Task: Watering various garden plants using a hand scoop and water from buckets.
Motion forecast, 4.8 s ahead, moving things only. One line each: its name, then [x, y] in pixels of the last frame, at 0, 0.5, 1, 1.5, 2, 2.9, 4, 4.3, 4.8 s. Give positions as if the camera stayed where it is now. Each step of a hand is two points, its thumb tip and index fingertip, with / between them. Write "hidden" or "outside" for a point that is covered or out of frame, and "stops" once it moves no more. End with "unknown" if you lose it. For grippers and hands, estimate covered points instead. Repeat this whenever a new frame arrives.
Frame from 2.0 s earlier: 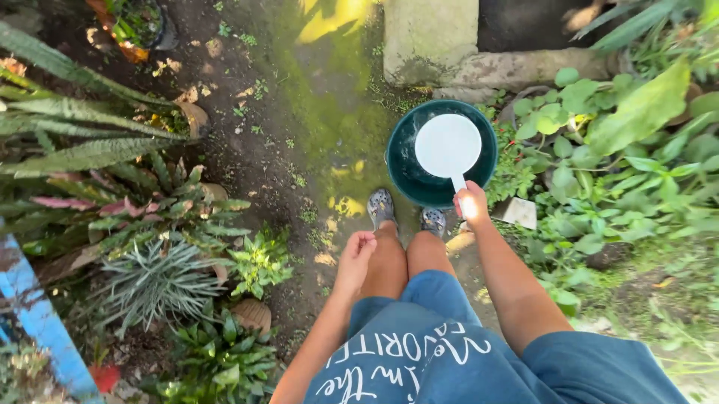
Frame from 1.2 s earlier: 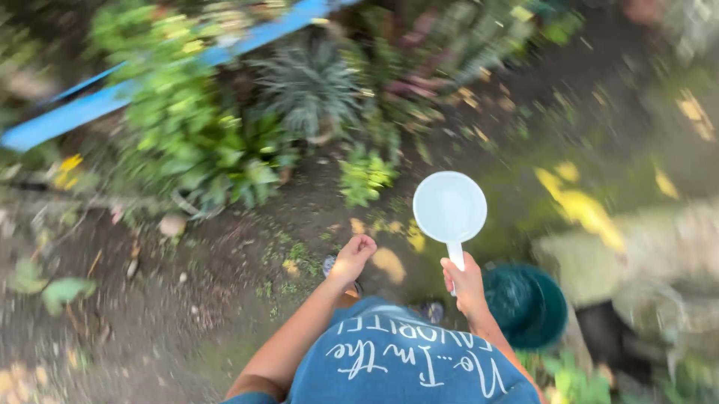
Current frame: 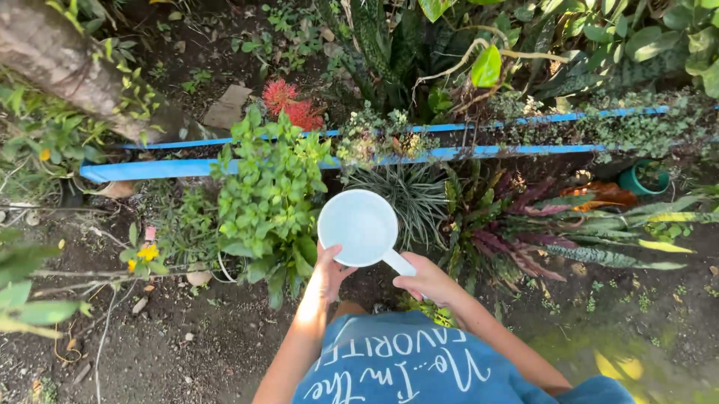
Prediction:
white plastic water scoop: [358, 229] [357, 155] [391, 86] [401, 77] [357, 70] [349, 22] [356, 23] [350, 55] [358, 37]
left hand: [337, 246]/[330, 228] [329, 161]/[328, 157] [327, 145]/[328, 139] [340, 134]/[343, 131] [319, 130]/[323, 126] [319, 118]/[323, 115] [327, 118]/[332, 117] [331, 118]/[336, 118] [336, 124]/[341, 124]
right hand: [394, 283]/[394, 273] [379, 200]/[381, 195] [399, 130]/[400, 127] [412, 118]/[411, 114] [374, 104]/[375, 104] [372, 34]/[372, 39] [378, 35]/[379, 39] [378, 59]/[378, 64] [376, 47]/[373, 53]

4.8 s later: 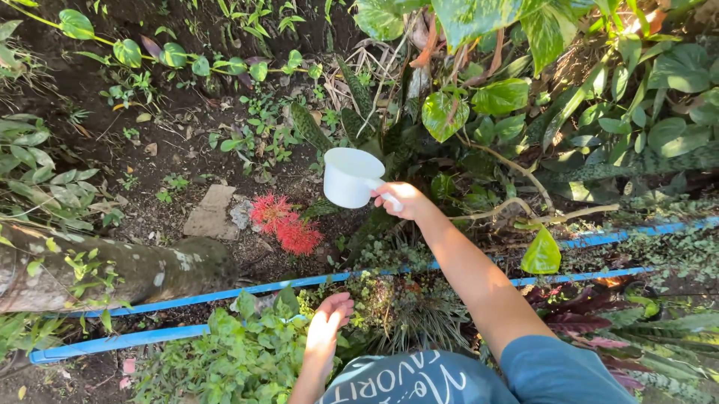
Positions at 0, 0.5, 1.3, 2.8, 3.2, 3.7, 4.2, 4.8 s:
white plastic water scoop: [354, 178] [340, 214] [342, 197] [443, 287] [577, 379] [558, 381] outside outside
left hand: [342, 306]/[347, 296] [337, 315]/[342, 303] [325, 310]/[330, 299] [381, 375]/[387, 363] outside outside outside outside
right hand: [377, 189]/[374, 194] [373, 211]/[367, 220] [378, 194]/[372, 205] [452, 358]/[449, 342] outside outside outside outside

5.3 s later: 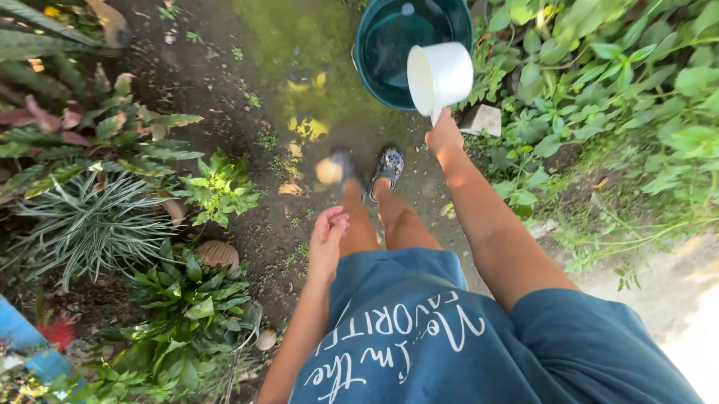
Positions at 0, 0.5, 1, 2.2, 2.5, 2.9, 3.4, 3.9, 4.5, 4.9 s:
white plastic water scoop: [439, 77] [422, 47] [413, 51] [263, 372] outside outside outside outside outside outside
left hand: [342, 222]/[342, 210] [342, 174]/[340, 163] [335, 193]/[333, 183] outside/[290, 382] outside outside outside outside outside outside
right hand: [427, 133]/[442, 116] [415, 87]/[426, 69] [407, 96]/[416, 96] [309, 353]/[305, 347] outside/[287, 400] outside outside outside outside outside

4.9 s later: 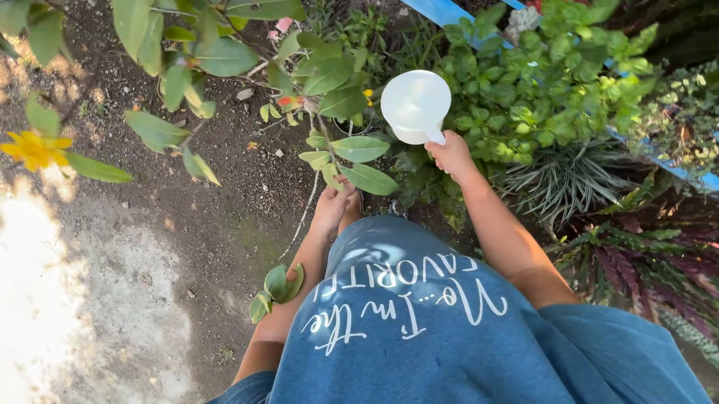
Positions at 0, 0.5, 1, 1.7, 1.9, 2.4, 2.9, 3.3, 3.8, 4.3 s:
white plastic water scoop: [416, 107] [462, 158] [512, 217] [443, 162] [424, 139] [355, 184] [189, 248] [78, 226] [105, 69] outside
left hand: [350, 187]/[349, 179] [377, 195]/[379, 187] [398, 214]/[401, 203] [384, 222]/[386, 211] [371, 222]/[371, 211] [310, 243]/[309, 232] [176, 281]/[166, 267] [75, 260]/[65, 238] [96, 122]/[95, 99] [101, 34]/[112, 20]
right hand: [427, 144]/[432, 144] [464, 205]/[470, 207] [495, 248]/[512, 248] [446, 200]/[458, 193] [427, 174]/[436, 168] [376, 223]/[381, 217] [222, 281]/[227, 275] [126, 263]/[132, 258] [133, 125]/[140, 126] [153, 12]/[156, 18]

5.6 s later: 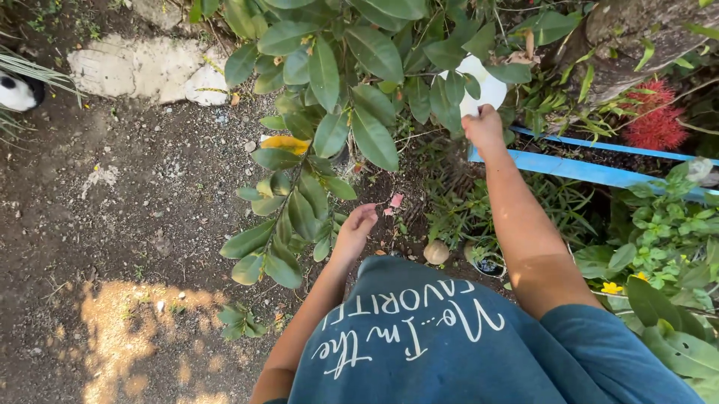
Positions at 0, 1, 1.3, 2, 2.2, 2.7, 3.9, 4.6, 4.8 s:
white plastic water scoop: [474, 85] [456, 70] [429, 36] [433, 33] [426, 17] [443, 48] outside outside outside
left hand: [375, 217]/[375, 206] [328, 149]/[315, 108] [328, 146]/[311, 104] [328, 141]/[311, 104] [329, 141]/[312, 103] [339, 148]/[325, 110] outside/[479, 388] outside outside
right hand: [465, 117]/[471, 113] [437, 110]/[450, 96] [418, 82]/[430, 62] [409, 67]/[422, 55] [410, 74]/[422, 51] [422, 93]/[433, 79] outside outside outside

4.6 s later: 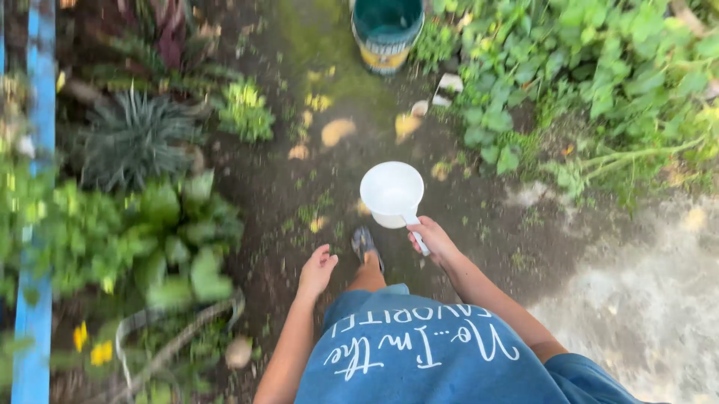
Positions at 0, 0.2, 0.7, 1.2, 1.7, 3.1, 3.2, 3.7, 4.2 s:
white plastic water scoop: [392, 195] [388, 137] [401, 15] [401, 0] [388, 24] outside outside outside outside
left hand: [336, 258]/[327, 247] [330, 194]/[322, 184] [342, 83]/[334, 79] [351, 35]/[341, 36] [336, 45]/[328, 44] outside outside outside outside
right hand: [409, 228]/[409, 227] [402, 162]/[400, 166] [409, 36]/[408, 40] [401, 23]/[407, 16] [391, 42]/[394, 40] outside outside outside outside

